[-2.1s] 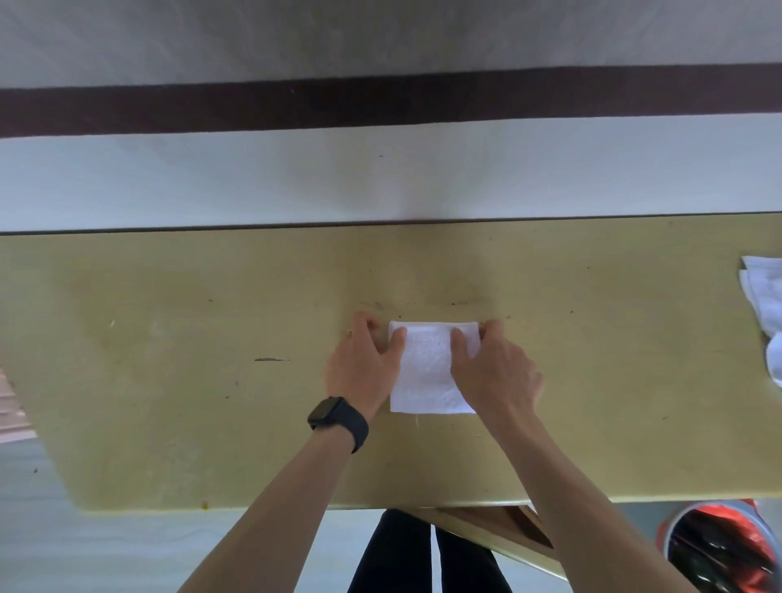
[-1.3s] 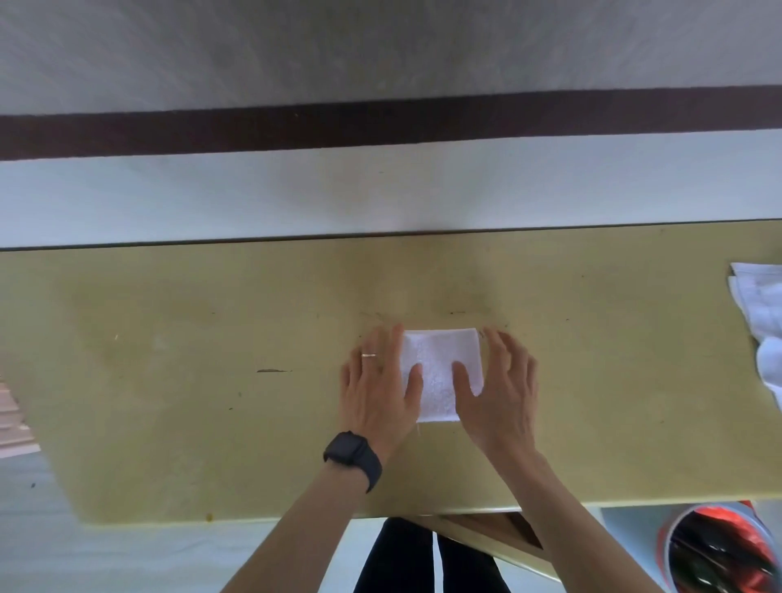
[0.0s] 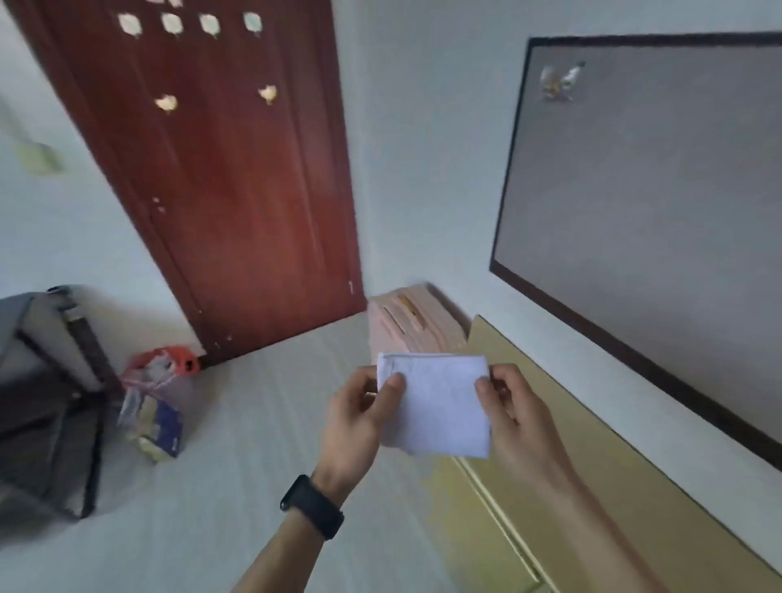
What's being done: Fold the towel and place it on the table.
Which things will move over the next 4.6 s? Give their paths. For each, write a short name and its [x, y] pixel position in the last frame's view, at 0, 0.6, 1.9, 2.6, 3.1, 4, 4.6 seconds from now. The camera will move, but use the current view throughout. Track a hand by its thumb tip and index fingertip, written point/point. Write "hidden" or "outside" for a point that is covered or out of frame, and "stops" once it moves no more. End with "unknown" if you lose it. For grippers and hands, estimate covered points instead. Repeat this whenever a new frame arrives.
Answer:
white towel: [436, 403] outside outside outside outside outside outside
left hand: [399, 378]/[400, 392] outside outside outside outside outside outside
right hand: [478, 383]/[477, 389] outside outside outside outside outside outside

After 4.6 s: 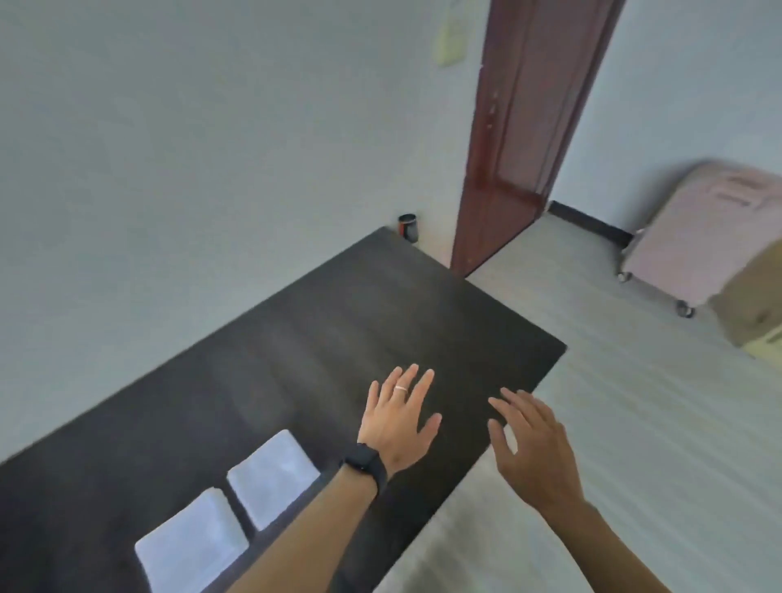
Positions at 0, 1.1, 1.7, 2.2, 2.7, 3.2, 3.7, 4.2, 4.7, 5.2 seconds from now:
left hand: [439, 410]/[429, 365] outside outside outside outside outside outside outside outside outside
right hand: [494, 421]/[493, 404] outside outside outside outside outside outside outside outside outside

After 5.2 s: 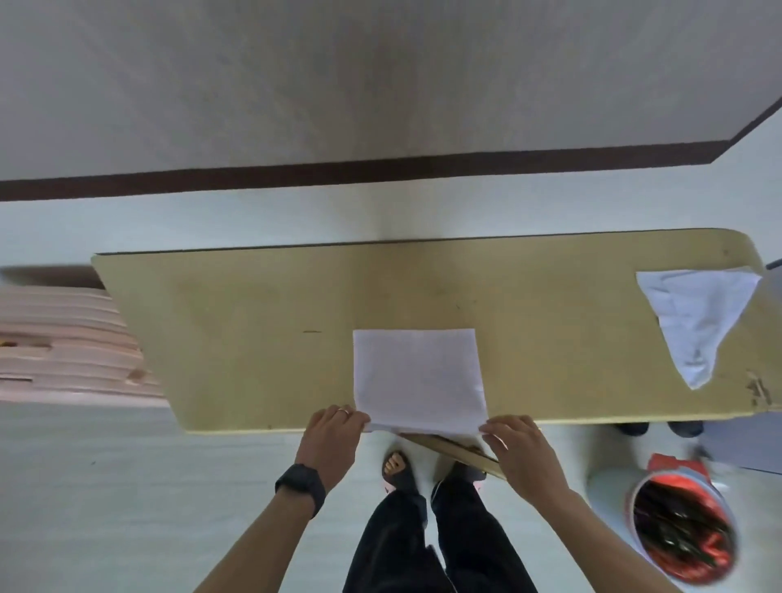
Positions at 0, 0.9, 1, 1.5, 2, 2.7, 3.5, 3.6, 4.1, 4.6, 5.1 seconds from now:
white towel: [418, 379] [418, 369] [418, 369] [418, 368] [414, 361] [418, 361] [415, 343] [415, 341] [415, 341] [423, 337] [423, 337]
left hand: [349, 449]/[365, 431] [354, 340]/[359, 333] [354, 339]/[359, 333] [358, 336]/[360, 334] [356, 363]/[359, 356] [386, 420]/[395, 408] [397, 335]/[396, 336] [396, 322]/[394, 325] [391, 313]/[388, 318] [397, 332]/[384, 314] [417, 352]/[411, 318]
right hand: [487, 437]/[481, 432] [476, 339]/[474, 338] [476, 337]/[475, 337] [474, 335]/[477, 336] [444, 350]/[455, 343] [435, 438]/[428, 408] [442, 341]/[439, 351] [444, 323]/[440, 334] [444, 312]/[442, 323] [447, 324]/[469, 317] [433, 338]/[441, 311]

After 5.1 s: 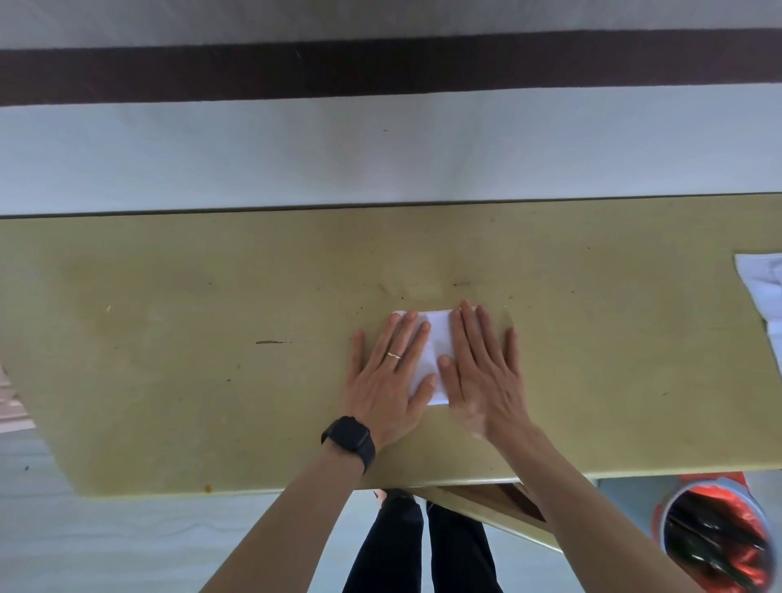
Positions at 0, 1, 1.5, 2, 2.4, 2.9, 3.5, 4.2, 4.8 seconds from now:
left hand: [426, 373]/[418, 324] [410, 334]/[391, 328] unknown
right hand: [450, 355]/[462, 313] [473, 322]/[477, 317] unknown

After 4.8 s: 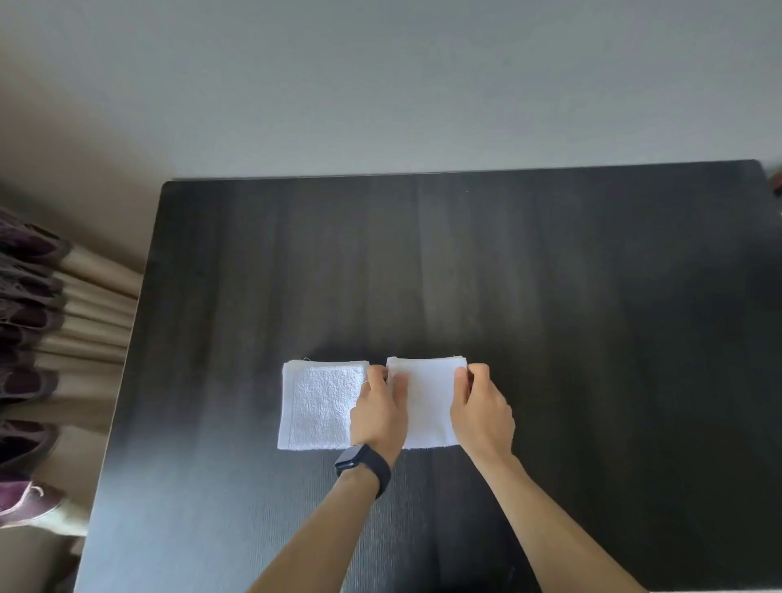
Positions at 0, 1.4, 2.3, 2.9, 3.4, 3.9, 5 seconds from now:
white towel: [428, 402] [478, 453] hidden hidden hidden hidden hidden
left hand: [398, 371]/[391, 379] [713, 534]/[763, 484] unknown
right hand: [467, 370]/[469, 375] outside unknown

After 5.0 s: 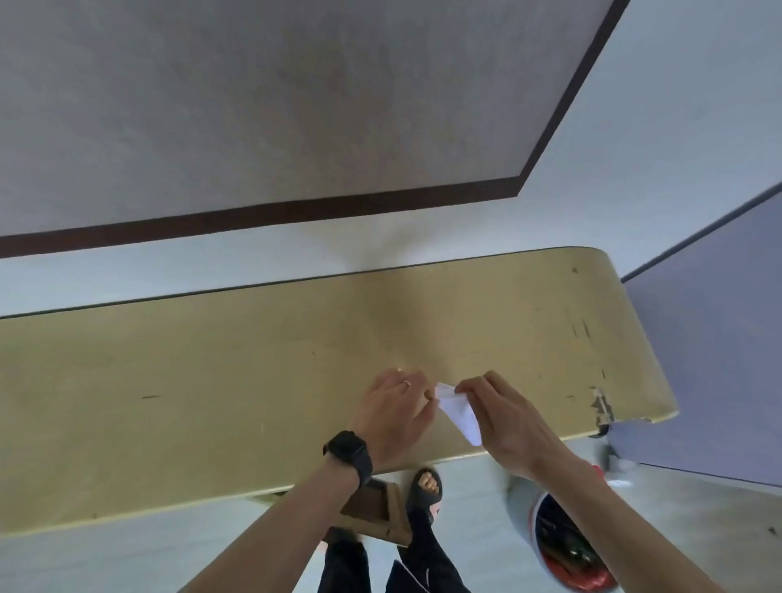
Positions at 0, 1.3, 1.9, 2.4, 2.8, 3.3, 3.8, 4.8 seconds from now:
white towel: [458, 410] [272, 317] [300, 443] [304, 423] [310, 420] [306, 424] [308, 424] [298, 395]
left hand: [433, 397]/[427, 395] [126, 333]/[140, 327] [226, 542]/[222, 526] [229, 405]/[229, 401] [235, 394]/[238, 394] [246, 405]/[246, 397] [245, 395]/[248, 390] [270, 449]/[262, 465]
right hand: [476, 399]/[458, 394] [356, 314]/[354, 306] [371, 486]/[369, 484] [359, 387]/[358, 384] [362, 376]/[358, 374] [349, 392]/[350, 375] [345, 390]/[348, 383] [289, 367]/[273, 346]

